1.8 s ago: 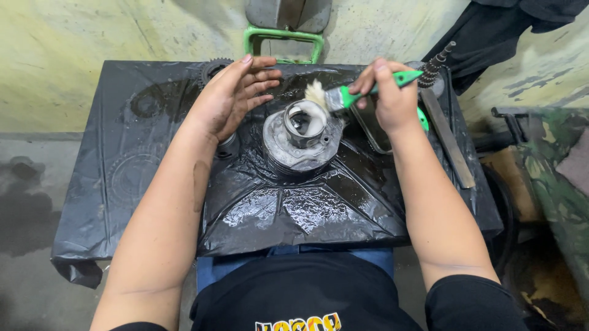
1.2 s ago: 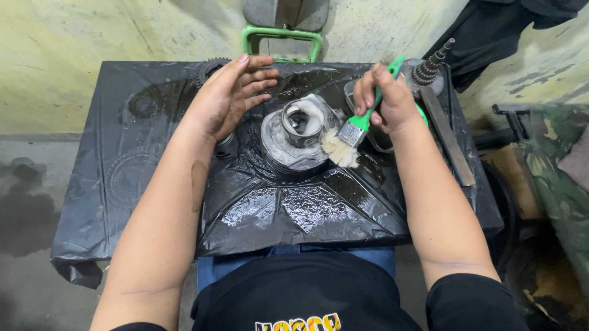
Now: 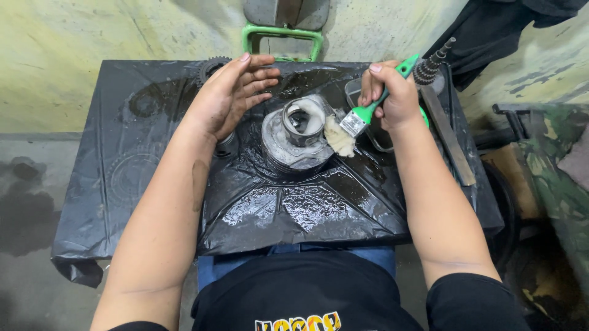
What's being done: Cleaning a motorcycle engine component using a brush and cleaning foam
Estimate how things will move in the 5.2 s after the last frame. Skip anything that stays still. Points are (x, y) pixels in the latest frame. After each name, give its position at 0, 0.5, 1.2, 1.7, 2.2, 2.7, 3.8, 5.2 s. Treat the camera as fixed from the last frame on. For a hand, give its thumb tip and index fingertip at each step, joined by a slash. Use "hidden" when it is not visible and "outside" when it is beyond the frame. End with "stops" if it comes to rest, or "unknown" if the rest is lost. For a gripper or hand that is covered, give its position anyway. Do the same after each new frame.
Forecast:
green-handled paintbrush with pale bristles: (366, 112) (355, 87) (364, 108) (359, 88) (360, 86) (365, 83) (362, 93) (367, 102)
right hand: (372, 70)/(375, 97) (371, 53)/(365, 78) (367, 63)/(370, 91) (373, 53)/(370, 76) (406, 51)/(372, 76) (393, 38)/(375, 69) (389, 47)/(379, 70) (385, 52)/(379, 78)

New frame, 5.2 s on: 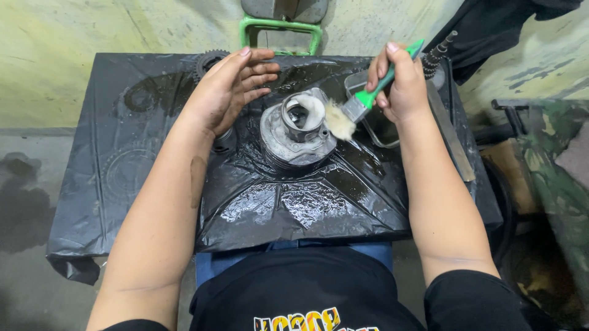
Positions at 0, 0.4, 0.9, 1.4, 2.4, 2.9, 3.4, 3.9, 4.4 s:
green-handled paintbrush with pale bristles: (368, 97) (362, 91) (359, 84) (369, 96) (366, 93) (367, 95) (365, 92) (360, 85) (358, 84)

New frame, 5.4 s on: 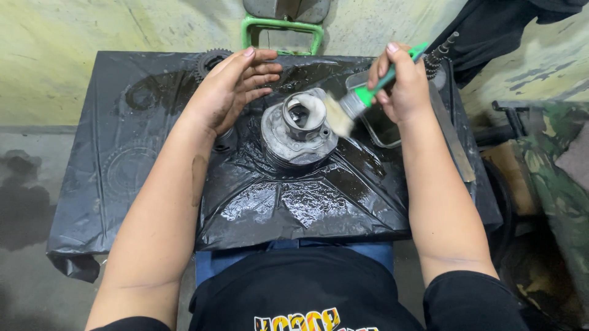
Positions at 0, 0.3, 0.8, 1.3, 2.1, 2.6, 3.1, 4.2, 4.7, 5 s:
green-handled paintbrush with pale bristles: (367, 94) (362, 82) (359, 79) (362, 85) (368, 92) (367, 88) (366, 81) (371, 101) (367, 95) (371, 101)
right hand: (388, 47)/(382, 73) (386, 41)/(378, 64) (384, 41)/(373, 67) (389, 42)/(378, 69) (391, 42)/(380, 68) (393, 38)/(380, 62) (397, 35)/(383, 56) (387, 55)/(376, 84) (382, 53)/(373, 77) (386, 53)/(374, 83)

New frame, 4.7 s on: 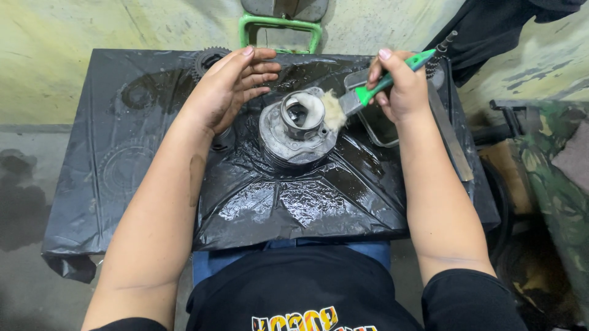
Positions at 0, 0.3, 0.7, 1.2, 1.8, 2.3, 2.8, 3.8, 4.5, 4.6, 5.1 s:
green-handled paintbrush with pale bristles: (366, 94) (370, 101) (374, 101) (377, 99) (380, 90) (369, 106) (375, 79) (377, 94) (373, 109) (370, 109) (382, 90)
right hand: (381, 52)/(372, 76) (385, 52)/(373, 82) (388, 54)/(379, 85) (396, 44)/(382, 76) (412, 35)/(391, 66) (366, 57)/(363, 88) (413, 32)/(390, 59) (415, 43)/(398, 84) (376, 57)/(377, 94) (371, 59)/(376, 95) (424, 34)/(404, 73)

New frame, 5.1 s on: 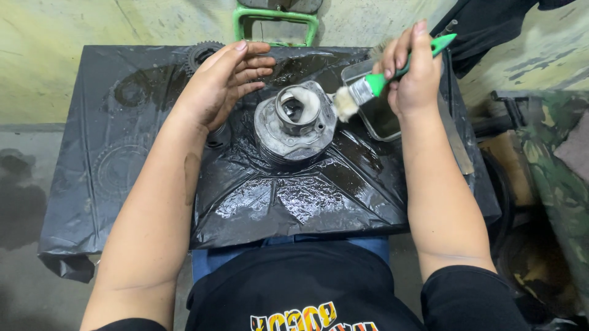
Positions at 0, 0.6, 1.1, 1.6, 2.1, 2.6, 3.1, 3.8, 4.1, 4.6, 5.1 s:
green-handled paintbrush with pale bristles: (378, 83) (347, 79) (375, 88) (375, 97) (368, 104) (377, 86) (368, 100) (363, 83) (373, 101) (377, 93) (372, 78)
right hand: (421, 23)/(401, 64) (362, 54)/(358, 84) (417, 35)/(396, 76) (395, 41)/(390, 84) (371, 51)/(376, 91) (415, 30)/(398, 70) (418, 38)/(383, 84) (397, 37)/(374, 70) (397, 43)/(382, 84) (399, 40)/(389, 79) (414, 31)/(388, 68)

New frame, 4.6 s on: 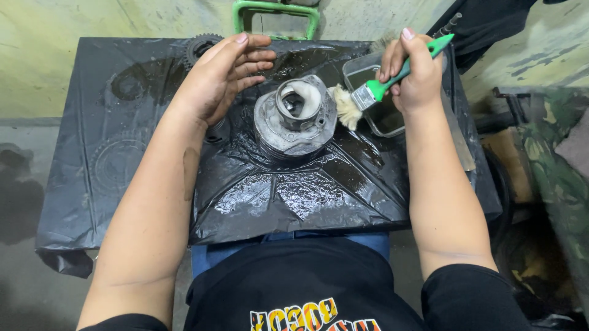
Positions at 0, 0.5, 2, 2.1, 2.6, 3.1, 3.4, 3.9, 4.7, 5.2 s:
green-handled paintbrush with pale bristles: (379, 88) (375, 72) (373, 96) (375, 91) (365, 65) (370, 79) (376, 87) (372, 98) (405, 76) (401, 74)
right hand: (403, 34)/(392, 74) (418, 24)/(391, 62) (389, 38)/(381, 81) (400, 34)/(387, 77) (397, 33)/(381, 56) (406, 38)/(381, 70) (416, 32)/(393, 73) (389, 39)/(377, 84) (428, 17)/(408, 67) (391, 39)/(409, 70)

